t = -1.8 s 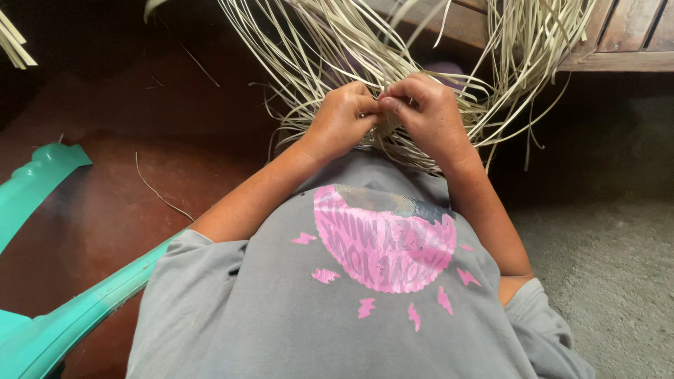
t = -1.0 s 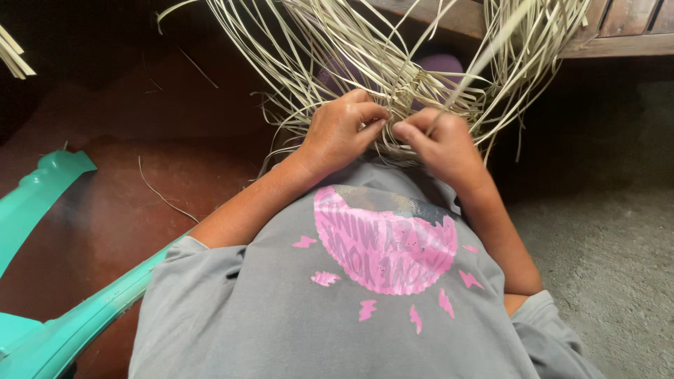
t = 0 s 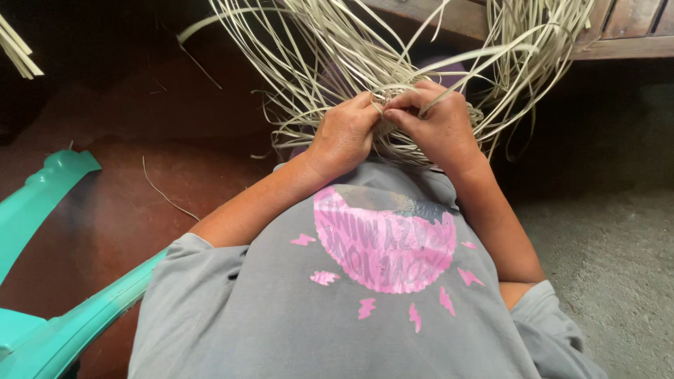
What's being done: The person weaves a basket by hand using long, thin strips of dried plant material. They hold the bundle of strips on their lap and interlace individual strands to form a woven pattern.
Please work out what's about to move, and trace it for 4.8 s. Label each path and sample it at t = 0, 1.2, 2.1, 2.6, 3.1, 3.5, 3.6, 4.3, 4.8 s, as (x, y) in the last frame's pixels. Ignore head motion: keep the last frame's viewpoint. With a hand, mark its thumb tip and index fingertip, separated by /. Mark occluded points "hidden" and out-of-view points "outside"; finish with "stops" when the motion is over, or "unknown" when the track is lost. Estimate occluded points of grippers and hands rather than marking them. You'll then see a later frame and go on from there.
left hand: (384, 117)/(383, 122) (384, 116)/(379, 116) (379, 117)/(379, 123) (380, 117)/(376, 124) (385, 112)/(382, 112) (383, 110)/(382, 108) stops
right hand: (384, 114)/(389, 106) (399, 138)/(394, 129) (393, 108)/(387, 104) (392, 90)/(395, 88) (401, 160)/(401, 147) (430, 115)/(431, 112) (438, 101)/(435, 105) (401, 118)/(406, 110) (417, 71)/(416, 49)

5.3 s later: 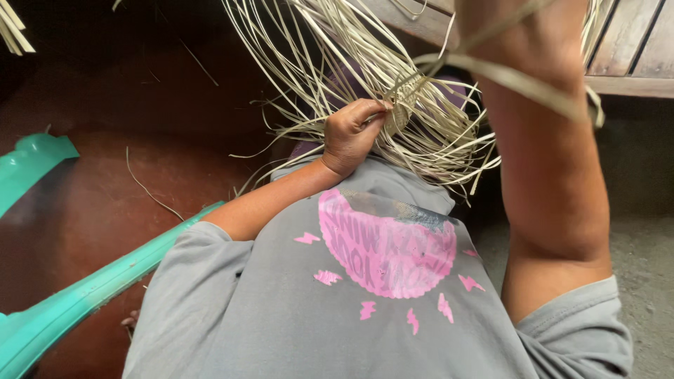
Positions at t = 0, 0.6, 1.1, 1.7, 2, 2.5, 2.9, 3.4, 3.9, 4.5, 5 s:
partly woven basket with long dried strips: (400, 105) (400, 102) (408, 102) (403, 100) (406, 100) (418, 103) (403, 104) (409, 106) (410, 104) (401, 102) (397, 104)
left hand: (387, 112)/(390, 109) (385, 108)/(393, 104) (393, 110)/(401, 101) (393, 115)/(406, 107) (400, 107)/(404, 100) (394, 81)/(375, 88) (405, 146)/(404, 140) (414, 73)/(411, 81) (407, 70)/(398, 81) (380, 108)/(375, 104) (337, 73)/(334, 81)
right hand: (445, 45)/(444, 43) (548, 68)/(547, 67) (431, 72)/(434, 77) (406, 78)/(425, 94) (415, 75)/(421, 86) (323, 138)/(334, 133) (401, 99)/(399, 95) (413, 87)/(414, 88) (423, 94)/(422, 94) (412, 91)/(420, 91) (405, 102)/(403, 103)

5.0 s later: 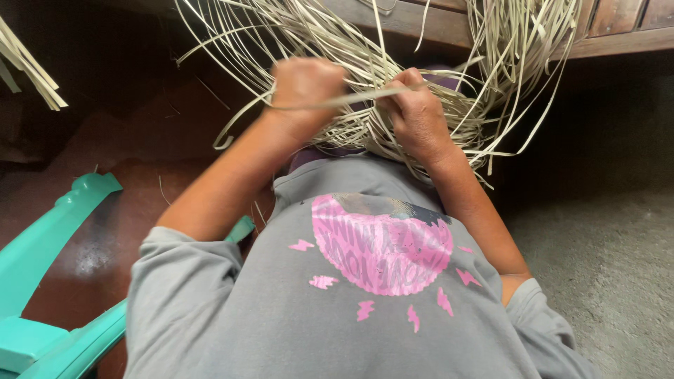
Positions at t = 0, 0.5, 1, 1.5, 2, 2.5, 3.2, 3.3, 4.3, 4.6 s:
left hand: (318, 83)/(317, 91) (275, 74)/(291, 65) (363, 105)/(358, 114) (367, 106)/(369, 110) (365, 117)/(367, 113) (366, 117)/(366, 114) (373, 123)/(370, 121) stops
right hand: (384, 101)/(382, 102) (378, 100)/(377, 100) (387, 105)/(376, 101) (377, 109)/(376, 104) (368, 96)/(370, 98) (369, 140)/(367, 136) (408, 119)/(405, 115) (393, 133)/(385, 136) (382, 118)/(392, 108) (382, 109)/(389, 112)

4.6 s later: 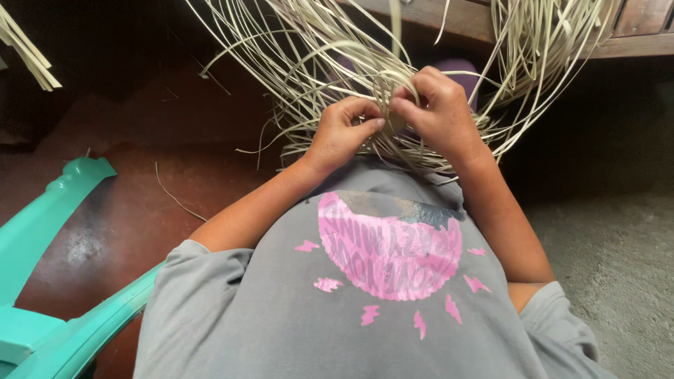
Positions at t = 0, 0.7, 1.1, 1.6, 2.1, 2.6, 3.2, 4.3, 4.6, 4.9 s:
left hand: (383, 123)/(381, 121) (386, 115)/(388, 112) (385, 116)/(385, 114) (388, 122)/(380, 126) (377, 124)/(385, 125) (386, 122)/(390, 114) (376, 115)/(381, 109) (368, 111)/(366, 122) (366, 111)/(370, 109) (370, 110)/(371, 112)
right hand: (395, 104)/(402, 108) (387, 154)/(393, 150) (397, 119)/(403, 132) (387, 122)/(384, 116) (385, 112)/(381, 104) (376, 81)/(407, 80) (380, 109)/(392, 107) (381, 95)/(386, 89) (386, 75)/(391, 71) (381, 97)/(378, 81)

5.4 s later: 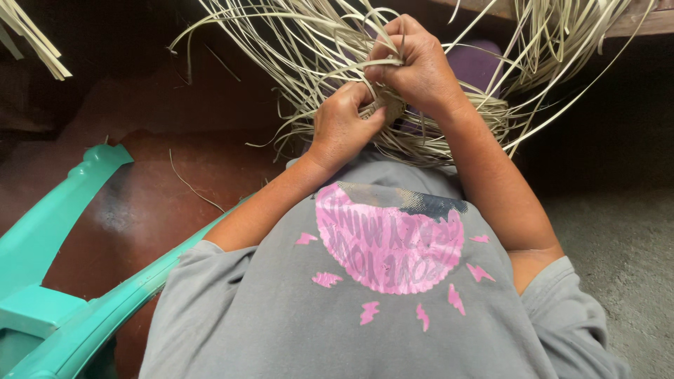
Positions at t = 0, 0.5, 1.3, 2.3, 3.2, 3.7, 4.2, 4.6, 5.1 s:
partly woven basket with long dried strips: (391, 104) (392, 100) (391, 96) (391, 90) (396, 102) (409, 89) (410, 89) (402, 101) (398, 110)
left hand: (386, 107)/(368, 111) (372, 100)/(365, 114) (383, 100)/(376, 111) (368, 84)/(369, 96) (134, 35)/(137, 21) (391, 96)/(381, 99) (391, 98)/(380, 108) (388, 103)/(386, 99) (384, 108)/(379, 112)
right hand: (365, 74)/(371, 66) (389, 56)/(419, 16) (389, 92)/(388, 80) (395, 87)/(393, 89) (391, 95)/(391, 99) (469, 158)/(451, 123) (539, 94)/(522, 91) (402, 97)/(396, 89) (391, 103)/(388, 97)

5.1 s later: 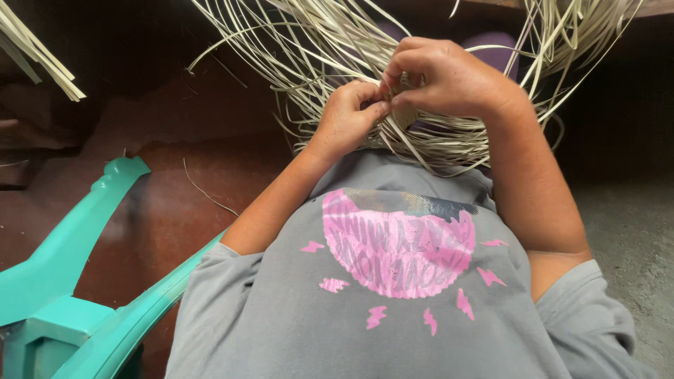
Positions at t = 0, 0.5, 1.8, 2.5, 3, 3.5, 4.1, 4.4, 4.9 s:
partly woven basket with long dried strips: (401, 107) (415, 88) (425, 96) (421, 99) (433, 88) (428, 87) (429, 90) (431, 91) (423, 104)
left hand: (387, 107)/(382, 111) (393, 98)/(389, 107) (408, 96)/(407, 95) (407, 100)/(410, 99) (407, 104)/(409, 97) (408, 103)/(410, 96) (409, 107)/(411, 98) (409, 117)/(408, 109) (406, 111)/(410, 107)
right hand: (393, 101)/(390, 95) (465, 11)/(482, 21) (447, 83)/(428, 83) (418, 77)/(415, 77) (412, 158)/(411, 153) (411, 120)/(418, 136) (415, 115)/(416, 112) (417, 104)/(416, 106) (418, 85)/(411, 83)

